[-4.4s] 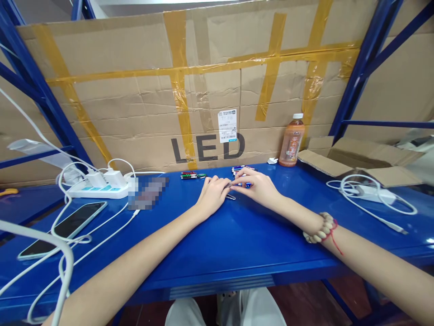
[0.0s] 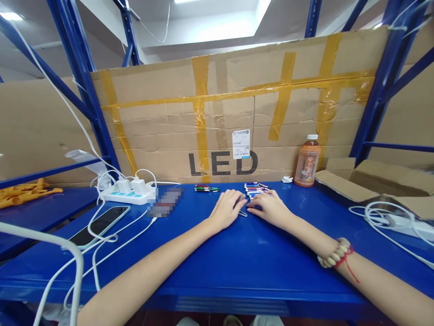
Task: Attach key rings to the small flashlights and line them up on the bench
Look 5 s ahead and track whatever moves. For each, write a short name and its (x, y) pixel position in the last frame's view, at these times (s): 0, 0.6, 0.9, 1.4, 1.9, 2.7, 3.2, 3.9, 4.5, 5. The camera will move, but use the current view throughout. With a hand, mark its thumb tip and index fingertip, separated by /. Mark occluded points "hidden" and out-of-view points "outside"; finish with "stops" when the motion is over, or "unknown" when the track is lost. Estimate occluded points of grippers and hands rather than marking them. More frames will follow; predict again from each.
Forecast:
right hand: (249, 208)/(248, 209) (249, 214)/(244, 212) (247, 212)/(246, 213) (247, 213)/(248, 212) (248, 212)/(249, 213) (244, 199)/(245, 198) (257, 191)/(264, 196) (263, 214)/(261, 212) (247, 220)/(250, 218) (246, 216)/(252, 213)

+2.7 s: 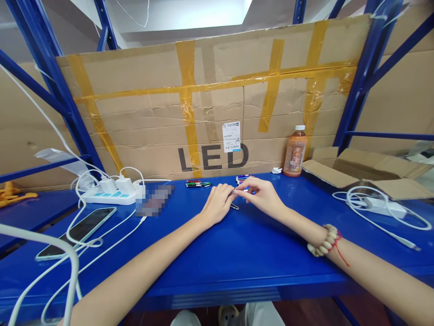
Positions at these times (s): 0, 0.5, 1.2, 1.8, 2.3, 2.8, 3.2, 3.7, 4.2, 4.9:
small metallic flashlight: (232, 192) (233, 190) hidden hidden (233, 193) (234, 193) (231, 190) (232, 191) (239, 194) (241, 195)
left hand: (237, 194)/(234, 199) (237, 193)/(232, 199) (237, 194)/(233, 199) (237, 194)/(233, 199) (237, 195)/(233, 199) (235, 194)/(235, 197) (230, 193)/(235, 188) (233, 191)/(235, 190) (240, 196)/(239, 194) (240, 197)/(246, 193)
right hand: (235, 192)/(236, 191) (248, 183)/(255, 187) (254, 206)/(253, 204) (239, 212)/(242, 210) (237, 208)/(244, 205) (237, 195)/(241, 194) (236, 200)/(234, 200) (244, 187)/(243, 188) (245, 192)/(246, 193) (246, 197)/(246, 194)

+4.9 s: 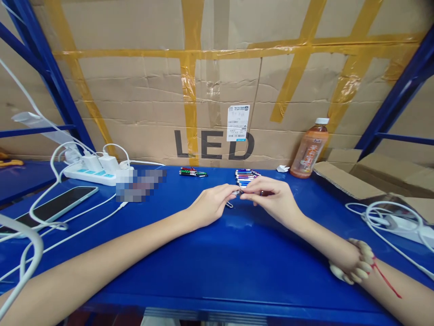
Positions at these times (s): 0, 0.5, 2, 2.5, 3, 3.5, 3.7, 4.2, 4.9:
small metallic flashlight: (236, 193) (237, 196) (234, 190) (235, 198) (238, 199) (237, 195) (236, 194) (236, 194) (239, 202)
small key ring: (241, 192) (241, 195) (240, 191) (240, 198) (241, 199) (240, 197) (240, 196) (239, 194) (242, 203)
left hand: (234, 195)/(243, 191) (236, 198)/(241, 197) (236, 195)/(240, 191) (237, 201)/(244, 190) (238, 203)/(245, 198) (237, 197)/(243, 196) (237, 197)/(242, 196) (237, 195)/(243, 195) (239, 205)/(246, 204)
right hand: (242, 196)/(242, 193) (246, 197)/(244, 203) (239, 196)/(241, 196) (238, 202)/(241, 203) (235, 205)/(244, 207) (237, 199)/(242, 203) (237, 196)/(244, 203) (240, 196)/(240, 194) (239, 207)/(252, 198)

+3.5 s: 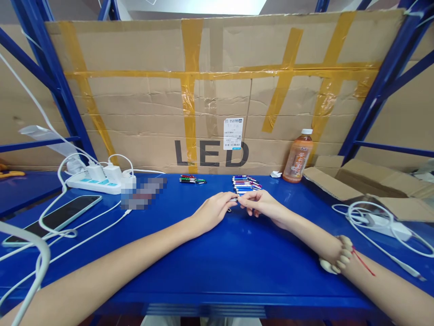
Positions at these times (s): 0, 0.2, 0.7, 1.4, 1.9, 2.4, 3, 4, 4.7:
small metallic flashlight: (235, 199) (234, 199) (234, 199) (237, 206) (234, 200) (236, 208) (232, 204) (234, 196) (237, 206)
left hand: (235, 202)/(240, 200) (235, 201)/(239, 200) (234, 199)/(240, 200) (237, 208)/(243, 207) (236, 200)/(242, 202) (237, 209)/(236, 211) (235, 206)/(233, 209) (231, 199)/(239, 197) (235, 209)/(237, 211)
right hand: (235, 203)/(240, 206) (235, 200)/(241, 206) (238, 200)/(238, 198) (237, 210)/(248, 202) (242, 200)/(237, 199) (240, 208)/(244, 213) (233, 205)/(244, 212) (237, 199)/(236, 195) (241, 208)/(245, 212)

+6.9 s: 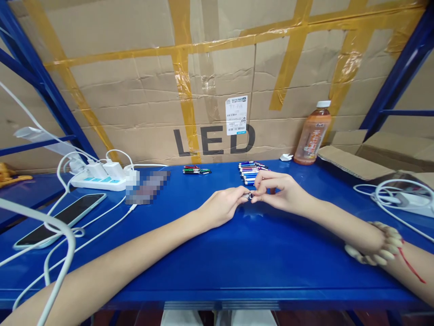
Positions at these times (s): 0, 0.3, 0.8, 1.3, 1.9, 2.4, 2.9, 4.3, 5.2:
small metallic flashlight: (247, 196) (244, 193) (242, 191) (243, 191) (243, 189) (241, 187) (239, 183) (245, 195) (243, 188)
small key ring: (250, 196) (247, 193) (247, 190) hidden hidden hidden (243, 183) (248, 195) (245, 187)
left hand: (246, 199)/(251, 199) (244, 194)/(248, 194) (243, 194)/(247, 190) (244, 194)/(251, 188) (243, 192)/(250, 188) (240, 189)/(247, 185) (238, 187)/(246, 183) (242, 196)/(247, 195) (243, 192)/(248, 191)
right hand: (252, 196)/(258, 202) (246, 195)/(259, 198) (244, 190)/(251, 195) (245, 189)/(255, 195) (242, 190)/(254, 195) (241, 188)/(252, 192) (248, 188)/(242, 185) (246, 195)/(255, 201) (246, 191)/(249, 191)

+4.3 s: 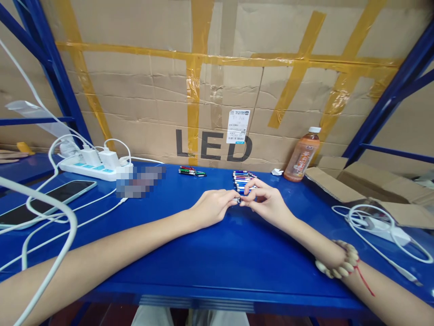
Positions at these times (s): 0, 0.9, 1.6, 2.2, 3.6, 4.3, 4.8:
small metallic flashlight: (237, 201) (236, 194) (232, 192) (217, 186) (224, 191) (227, 192) (233, 192)
silver metal clip: (230, 204) (230, 204) (230, 204) (227, 205) (231, 202) (234, 188) (237, 184)
small key ring: (239, 201) (238, 193) (237, 191) (220, 181) hidden (232, 189) (236, 190)
left hand: (234, 202)/(239, 202) (235, 197)/(240, 198) (237, 197)/(236, 197) (219, 191)/(217, 190) (233, 194)/(224, 198) (235, 191)/(225, 195) (238, 197)/(234, 203)
right hand: (239, 201)/(246, 208) (239, 197)/(241, 197) (239, 193)/(238, 190) (231, 210)/(231, 209) (234, 204)/(231, 203) (236, 197)/(235, 200) (241, 192)/(233, 184)

